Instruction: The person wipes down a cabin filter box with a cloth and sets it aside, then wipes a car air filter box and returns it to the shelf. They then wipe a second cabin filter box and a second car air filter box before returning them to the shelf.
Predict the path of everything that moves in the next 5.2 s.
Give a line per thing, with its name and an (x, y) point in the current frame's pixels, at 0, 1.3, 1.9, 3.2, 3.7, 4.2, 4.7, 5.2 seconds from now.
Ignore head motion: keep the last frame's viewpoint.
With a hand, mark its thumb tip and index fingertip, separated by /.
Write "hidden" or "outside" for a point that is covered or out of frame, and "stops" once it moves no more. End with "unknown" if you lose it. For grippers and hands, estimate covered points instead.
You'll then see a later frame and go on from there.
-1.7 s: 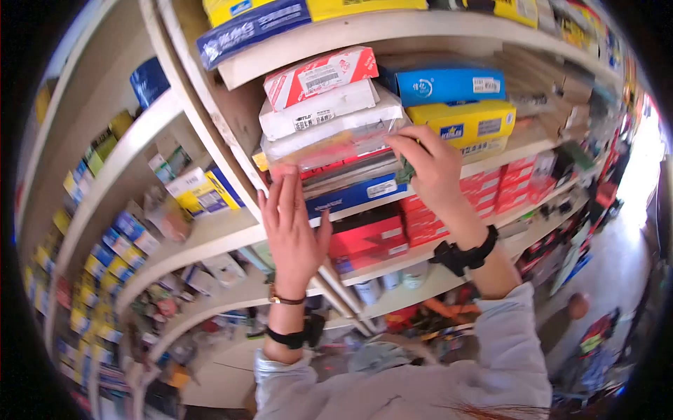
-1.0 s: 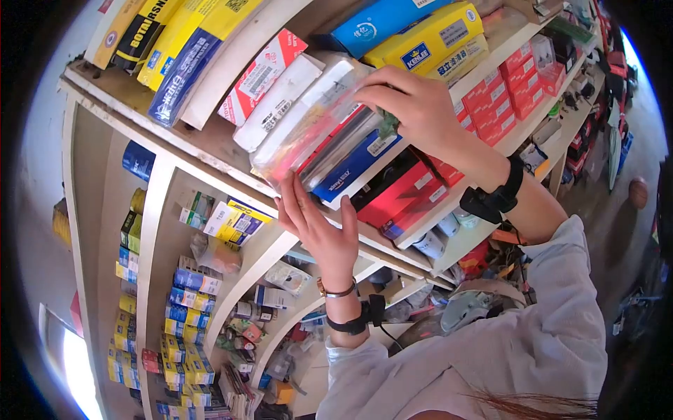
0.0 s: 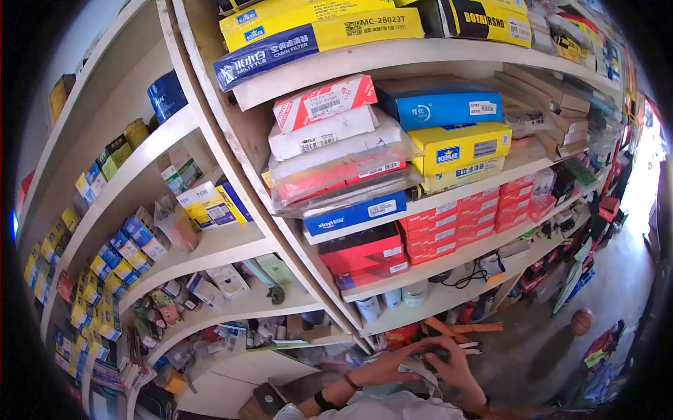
green cloth: hidden (410, 398) (435, 413) (563, 277) (549, 291) (547, 295) (541, 301) (542, 311)
light blue air filter box: (444, 106) (444, 106) (444, 106) (449, 106) (464, 107) (460, 109) (472, 125) (472, 128)
left hand: (416, 376)/(424, 348) (390, 393)/(392, 388) (418, 411)/(423, 404) (454, 145)/(415, 88) (445, 136)/(438, 90) (433, 128)/(434, 100) (443, 162)/(422, 164) (436, 126)/(440, 131)
right hand: (426, 357)/(426, 343) (429, 411)/(424, 403) (441, 408)/(436, 403) (568, 267)/(564, 264) (552, 281)/(547, 284) (550, 286)/(545, 287) (545, 291)/(541, 295) (546, 302)/(541, 302)

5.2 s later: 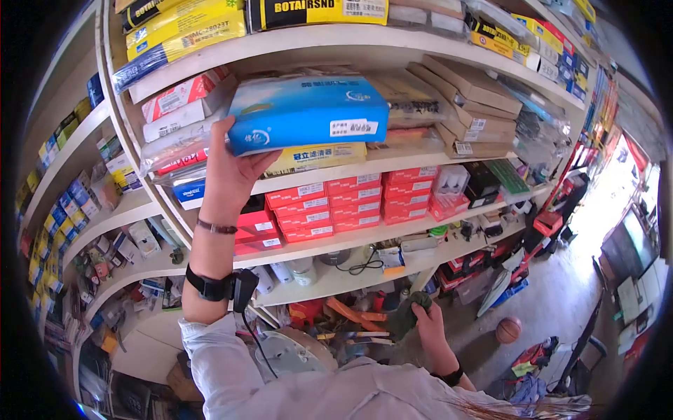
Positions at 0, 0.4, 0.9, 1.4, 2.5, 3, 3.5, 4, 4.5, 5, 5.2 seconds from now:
green cloth: (408, 315) (435, 289) (388, 301) (341, 309) hidden (352, 309) (421, 264) (353, 281) (425, 274) (355, 299) (341, 310)
light blue air filter box: (308, 113) (343, 223) (363, 295) (360, 303) (341, 294) (336, 295) (354, 301) (350, 294) (336, 299) (345, 305) (349, 309)
left hand: (228, 116)/(255, 118) (242, 279)/(268, 247) (298, 330)/(310, 310) (321, 341)/(321, 315) (356, 329)/(352, 309) (345, 322)/(344, 307) (325, 329)/(323, 304) (320, 329)/(306, 307) (306, 337)/(288, 312) (313, 340)/(297, 316) (315, 343)/(299, 318)
right hand: (413, 306)/(408, 305) (428, 293)/(420, 286) (424, 312)/(414, 307) (330, 350)/(342, 321) unknown

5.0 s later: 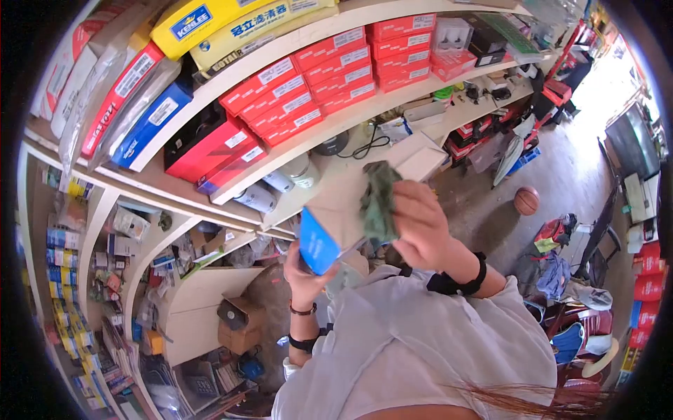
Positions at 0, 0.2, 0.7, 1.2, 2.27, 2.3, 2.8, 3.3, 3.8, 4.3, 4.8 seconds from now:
green cloth: (379, 202) (363, 224) (375, 229) (469, 169) (360, 186) (360, 185) (376, 175) (358, 226) (316, 198) (314, 203) (331, 161)
light blue air filter box: (363, 205) (369, 209) (381, 215) (364, 221) (352, 230) (351, 229) (370, 216) (359, 197) (374, 200) (369, 197) (360, 197)
left hand: (336, 263)/(309, 238) (340, 266)/(312, 239) (347, 274)/(322, 244) (330, 282)/(304, 252) (346, 266)/(319, 245) (344, 264)/(317, 243) (350, 258)/(325, 236) (332, 243)/(316, 225) (335, 247)/(324, 222) (335, 248)/(321, 225) (330, 251)/(314, 225)
right hand: (389, 231)/(383, 214) (377, 257)/(367, 244) (381, 265)/(380, 248) (469, 191)/(469, 174) (368, 244)/(368, 217) (365, 247)/(367, 214) (377, 221)/(373, 196) (376, 249)/(368, 238) (330, 263)/(319, 212) (327, 280)/(309, 221) (334, 232)/(335, 164)

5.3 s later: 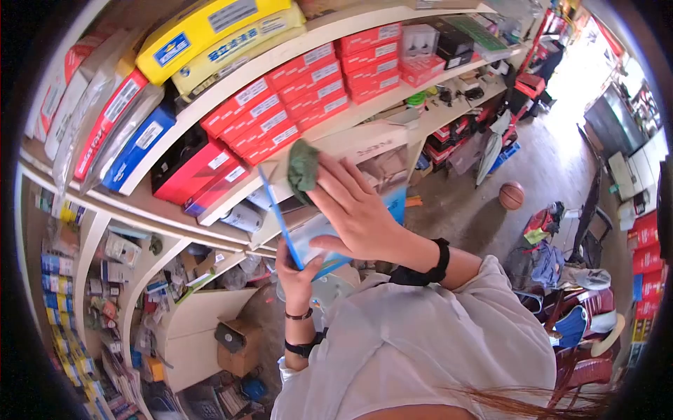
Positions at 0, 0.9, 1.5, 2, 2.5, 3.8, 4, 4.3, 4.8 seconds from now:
green cloth: (303, 170) (399, 173) (367, 178) (383, 191) (323, 219) (322, 187) (303, 229) (297, 188) (323, 218)
light blue air filter box: (339, 194) (328, 229) (344, 207) (319, 196) (315, 198) (312, 190) (317, 193) (335, 200) (335, 198)
left hand: (320, 257)/(298, 233) (297, 290)/(283, 265) (292, 249)/(312, 234) (282, 248)/(295, 232) (294, 258)/(286, 243) (293, 260)/(286, 234) (291, 261)/(287, 234) (308, 263)/(298, 232) (305, 261)/(301, 231)
right hand: (316, 244)/(307, 180) (400, 185)/(402, 170) (415, 253)/(373, 185) (396, 235)/(389, 203) (338, 285)/(329, 225) (326, 258)/(325, 195) (329, 283)/(308, 233) (313, 256)/(303, 198) (338, 273)/(324, 231)

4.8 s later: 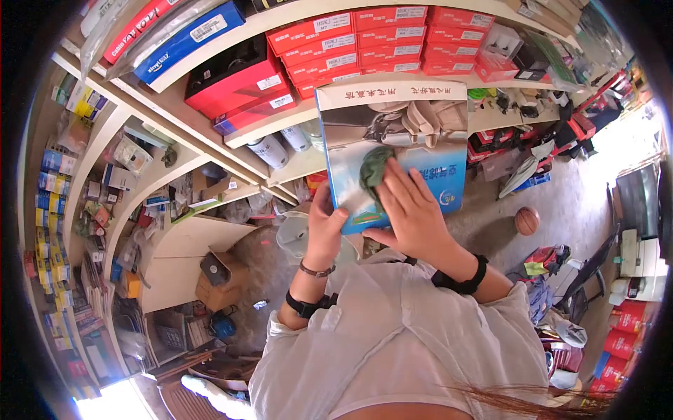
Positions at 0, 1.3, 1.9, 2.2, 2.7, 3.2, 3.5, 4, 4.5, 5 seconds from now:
green cloth: (374, 171) (371, 188) (378, 208) (358, 216) (381, 227) (374, 224) (367, 215) (372, 220) (379, 223) (373, 207)
light blue air filter box: (393, 154) (376, 127) (372, 132) (379, 134) (389, 134) (387, 135) (390, 135) (384, 133) (390, 138) (393, 136)
left hand: (345, 210)/(342, 179) (321, 179)/(345, 165) (322, 180)/(339, 169) (329, 183)/(347, 175) (343, 184)/(353, 168) (337, 184)/(352, 172) (335, 182)/(352, 169) (333, 179)/(349, 169) (343, 182)/(354, 167) (342, 179)/(359, 166)
right hand: (370, 234)/(373, 185) (389, 221)/(379, 206) (390, 223)/(379, 209) (367, 234)/(348, 220) (388, 238)/(367, 227) (383, 241)/(365, 230) (377, 232)/(358, 221) (381, 236)/(364, 225) (387, 237)/(371, 229) (382, 225)/(365, 212)

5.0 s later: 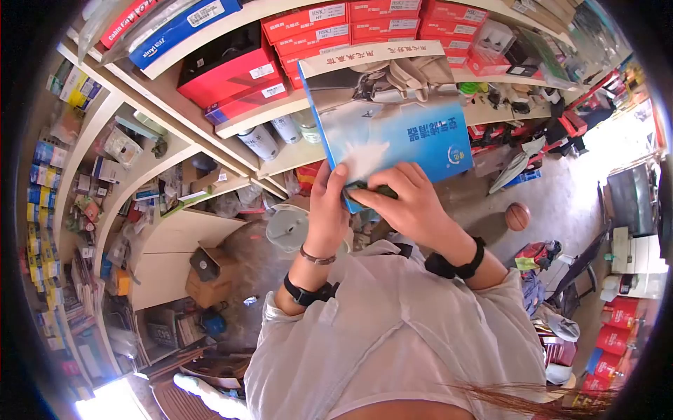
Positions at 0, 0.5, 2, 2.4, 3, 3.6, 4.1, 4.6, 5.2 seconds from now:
green cloth: (366, 191) (363, 197) (383, 213) (387, 213) (452, 184) (460, 168) (464, 152) (457, 145) (460, 114)
light blue air filter box: (386, 122) (386, 121) (401, 123) (405, 127) (426, 109) (441, 98) (446, 91) (452, 94) (459, 98)
left hand: (334, 163)/(352, 152) (334, 166)/(347, 153) (355, 176)/(357, 156) (358, 182)/(359, 159) (393, 161)/(387, 143) (421, 147)/(408, 133) (434, 141)/(408, 123) (450, 162)/(419, 123) (455, 161)/(423, 124)
right hand: (376, 210)/(358, 197) (369, 212)/(354, 202) (390, 226)/(374, 214) (398, 231)/(382, 219) (458, 197)/(443, 186) (469, 182)/(460, 174) (475, 168)/(463, 157) (467, 161)/(452, 146) (465, 133)/(455, 107)

